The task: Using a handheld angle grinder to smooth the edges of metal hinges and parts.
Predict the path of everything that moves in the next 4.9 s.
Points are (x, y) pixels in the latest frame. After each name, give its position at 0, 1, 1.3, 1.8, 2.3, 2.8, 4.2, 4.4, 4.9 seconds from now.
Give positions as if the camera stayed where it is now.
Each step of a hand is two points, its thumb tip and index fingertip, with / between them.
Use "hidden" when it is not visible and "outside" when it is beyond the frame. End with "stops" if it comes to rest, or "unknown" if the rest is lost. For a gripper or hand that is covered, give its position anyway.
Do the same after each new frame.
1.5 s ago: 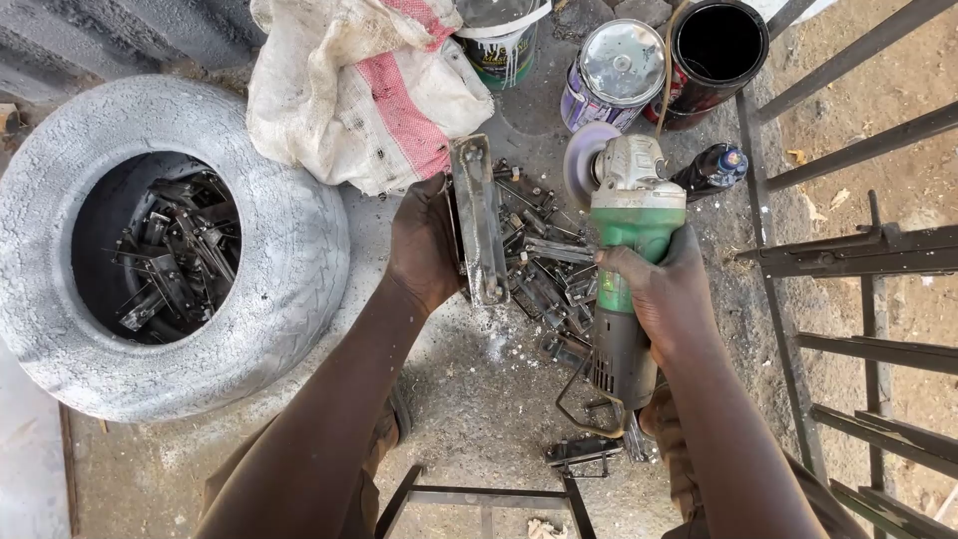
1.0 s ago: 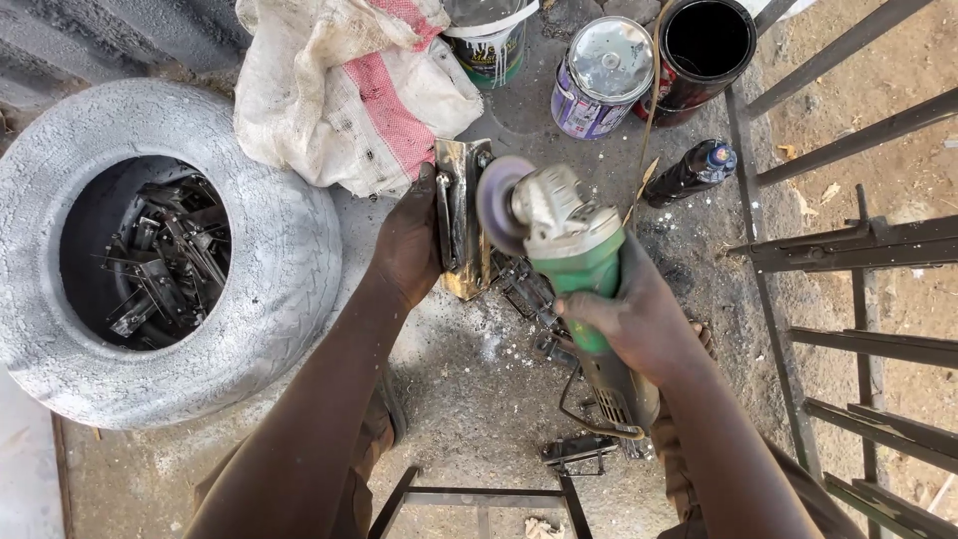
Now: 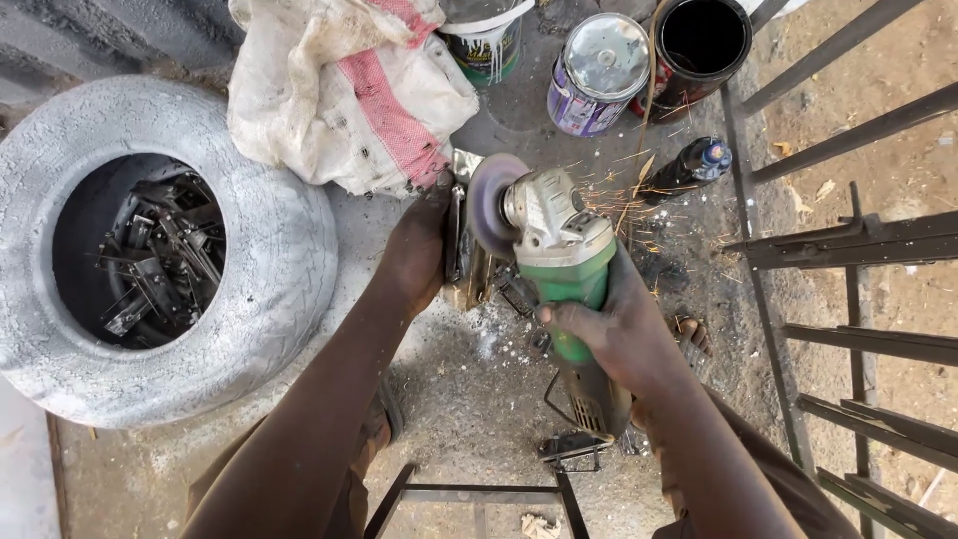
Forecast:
green angle grinder: (570, 292) (559, 299) (564, 295) (560, 285) (545, 296) (545, 299) (549, 292) stops
metal hinge: (465, 231) (451, 222) (450, 225) (452, 239) (432, 229) (431, 226) (426, 223) stops
left hand: (454, 183)/(478, 185) (429, 175)/(459, 181) (428, 173)/(459, 181) (439, 181)/(469, 184) (413, 181)/(444, 184) (410, 181)/(441, 184) (393, 186)/(425, 190) (389, 191)/(422, 195) (382, 193)/(416, 197)
right hand: (533, 323)/(561, 259) (531, 325)/(546, 276) (537, 315)/(549, 271) (525, 320)/(552, 251) (526, 346)/(541, 274) (529, 346)/(545, 273) (528, 335)/(543, 264) (533, 329)/(547, 259) (537, 329)/(549, 259)

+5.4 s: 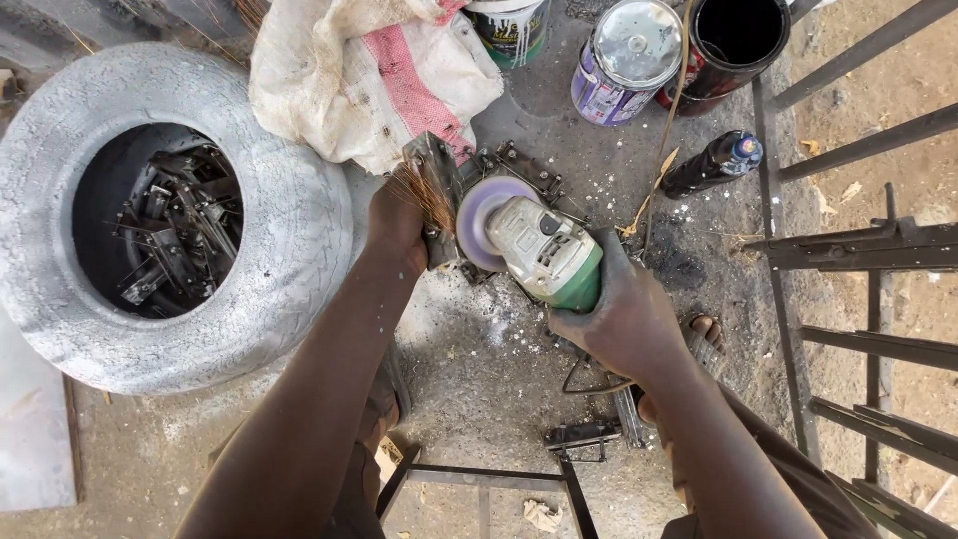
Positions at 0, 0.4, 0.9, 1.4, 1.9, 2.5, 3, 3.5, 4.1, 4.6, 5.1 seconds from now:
green angle grinder: (570, 280) (566, 291) (582, 286) (670, 264) (813, 297) (887, 336) (719, 301) (563, 288) (568, 299) (556, 307) (549, 301)
metal hinge: (437, 198) (404, 150) (274, 161) hidden hidden hidden hidden hidden hidden hidden hidden
metal hinge: (581, 437) (581, 437) (581, 437) (581, 437) (581, 437) (588, 416) (478, 265) (432, 219) (408, 196) (453, 219) (446, 226)
left hand: (399, 164)/(432, 172) (355, 118)/(396, 119) (243, 139)/(258, 139) (377, 122)/(386, 132) (551, 374)/(548, 371) (586, 446)/(570, 418) (458, 254)/(461, 260) (471, 183)/(451, 183) (426, 154)/(418, 143) (433, 152)/(470, 185) (439, 165)/(470, 183)
right hand: (553, 316)/(574, 251) (529, 320)/(561, 267) (535, 290)/(571, 262) (637, 257)/(663, 230) (758, 310)/(828, 266) (841, 333)/(896, 313) (678, 284)/(714, 253) (535, 275)/(547, 277) (536, 296)/(554, 280) (532, 322)/(541, 284) (523, 316)/(537, 271)

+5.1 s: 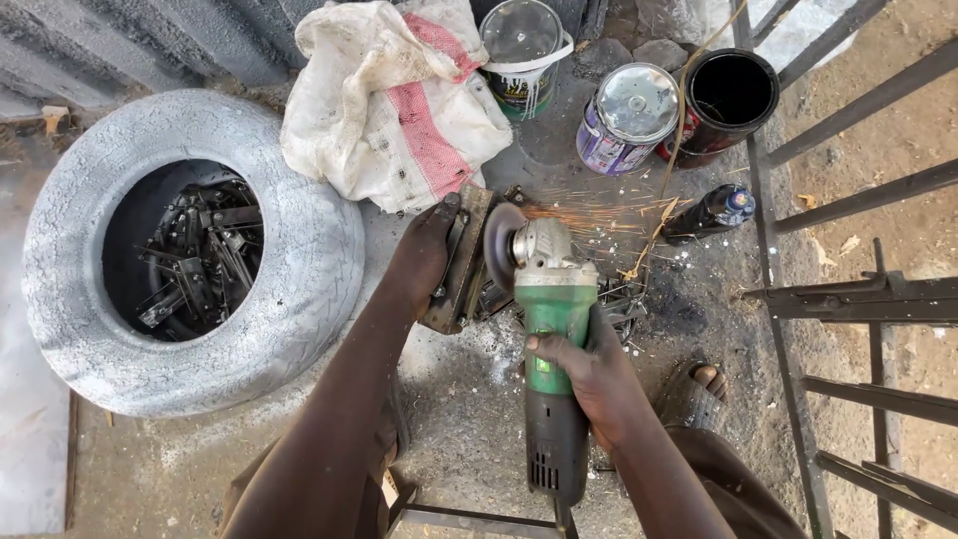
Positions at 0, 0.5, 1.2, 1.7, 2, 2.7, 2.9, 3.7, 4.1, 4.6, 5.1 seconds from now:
green angle grinder: (554, 332) (557, 340) (581, 340) (568, 344) (568, 334) (562, 319) (557, 331) (559, 322) stops
left hand: (455, 204)/(482, 221) (452, 213)/(487, 229) (470, 203)/(478, 206) (460, 194)/(475, 206) (463, 205)/(473, 221) (430, 241)/(441, 249) (437, 241)/(448, 249) (443, 251)/(455, 259) (438, 258)/(451, 264) (431, 262)/(446, 268) (425, 266)/(442, 271)
right hand: (528, 345)/(543, 304) (533, 346)/(545, 299) (561, 339)/(566, 316) (534, 356)/(548, 320) (538, 341)/(554, 308) (541, 367)/(564, 303) (538, 376)/(558, 312) (528, 367)/(553, 296) (540, 368)/(556, 298) (536, 379)/(552, 305) (539, 371)/(558, 294)

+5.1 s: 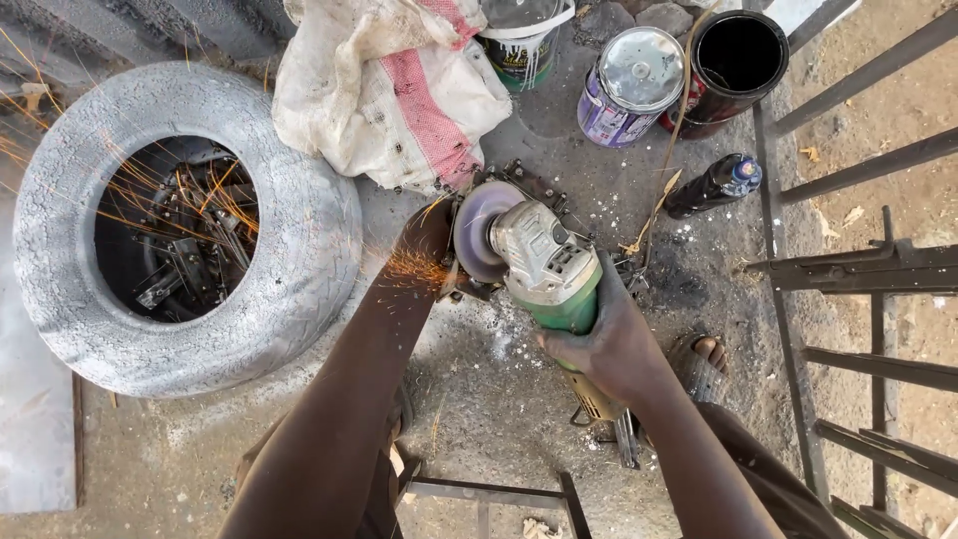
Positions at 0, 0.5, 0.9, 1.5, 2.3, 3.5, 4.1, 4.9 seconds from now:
green angle grinder: (563, 296) (566, 295) (570, 298) (565, 301) (561, 320) (625, 288) (614, 291) (613, 302)
metal hinge: (455, 243) (454, 241) (457, 234) (456, 227) (438, 204) (498, 232) (498, 235) (475, 208)
left hand: (423, 244)/(440, 250) (421, 244)/(440, 251) (422, 219)/(445, 227) (433, 176)/(462, 190) (413, 151)/(441, 162) (505, 205)/(515, 209) (492, 196)/(508, 208) (457, 180)/(475, 177)
right hand: (541, 349)/(561, 271) (552, 347)/(575, 264) (543, 344)/(569, 273) (544, 340)/(564, 276) (529, 347)/(553, 296) (583, 294)/(626, 253) (572, 299)/(614, 262) (584, 290)/(599, 273)

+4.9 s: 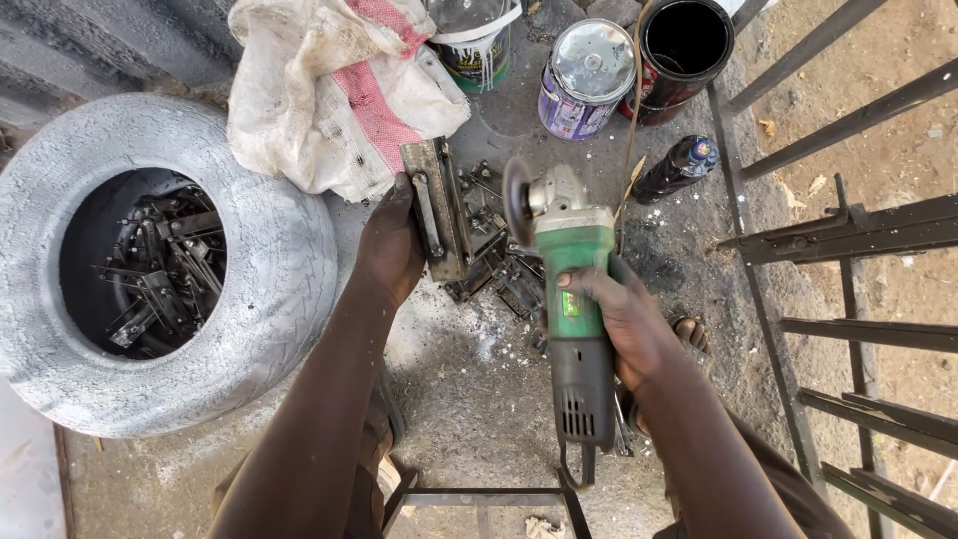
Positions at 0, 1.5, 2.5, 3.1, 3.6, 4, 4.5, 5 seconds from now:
green angle grinder: (575, 292) (573, 275) (581, 258) (582, 257) (573, 266) (571, 273) (574, 268) (576, 262)
metal hinge: (437, 211) (459, 234) (454, 277) (460, 275) (469, 267) (468, 261) (472, 269) (480, 277)
left hand: (415, 185)/(434, 180) (442, 194)/(455, 190) (449, 228)/(465, 224) (462, 228)/(472, 235) (448, 188)/(469, 227) (433, 187)/(456, 220) (453, 188)/(461, 217) (465, 201)/(473, 225)
right hand: (543, 283)/(561, 264) (595, 254)/(536, 263) (551, 289)/(597, 234) (558, 290)/(599, 243) (552, 293)/(587, 256) (546, 296)/(591, 262) (550, 293)/(593, 255) (553, 289)/(596, 250)

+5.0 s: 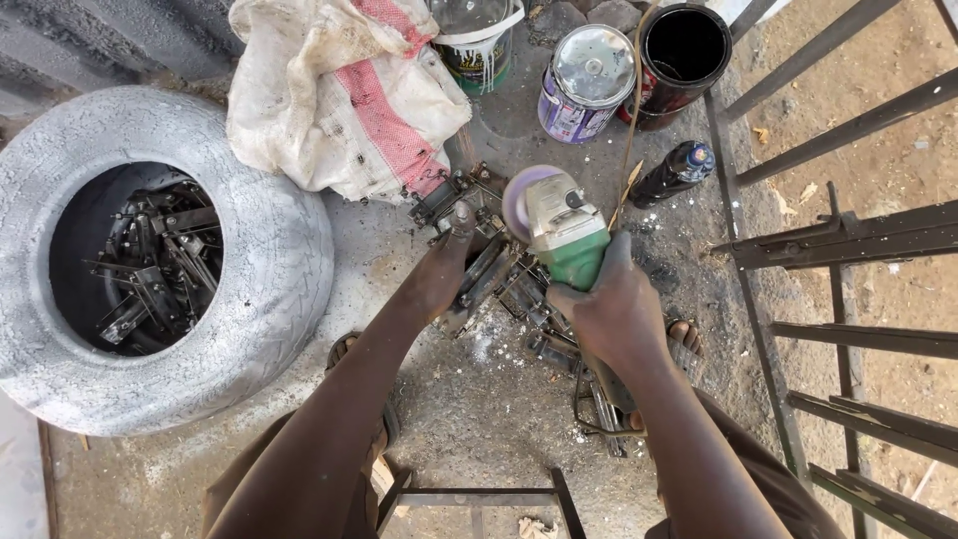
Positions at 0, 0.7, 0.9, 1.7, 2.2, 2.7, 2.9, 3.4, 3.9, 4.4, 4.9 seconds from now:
green angle grinder: (575, 265) (570, 284) (563, 284) (535, 327) (533, 339) (635, 286) (633, 284) (585, 291) (569, 289) (600, 286) (584, 293)
metal hinge: (481, 279) (470, 250) (467, 242) (448, 212) (433, 202) (462, 241) (489, 271) (470, 262) (468, 257) (494, 243) (472, 248)
left hand: (468, 203)/(473, 227) (439, 191)/(460, 211) (444, 194)/(458, 204) (399, 161)/(448, 171) (390, 162)/(440, 176) (448, 205)/(445, 211) (458, 181)/(506, 239) (398, 177)/(473, 235) (400, 177)/(467, 239) (473, 262)/(495, 227) (435, 223)/(452, 211)
right hand: (552, 292)/(594, 253) (538, 303)/(585, 272) (537, 312)/(579, 276) (520, 366)/(544, 314) (524, 385)/(539, 331) (596, 295)/(629, 265) (586, 287)/(620, 259) (550, 303)/(587, 273) (542, 311)/(584, 272) (558, 273)/(599, 256) (542, 284)/(579, 266)

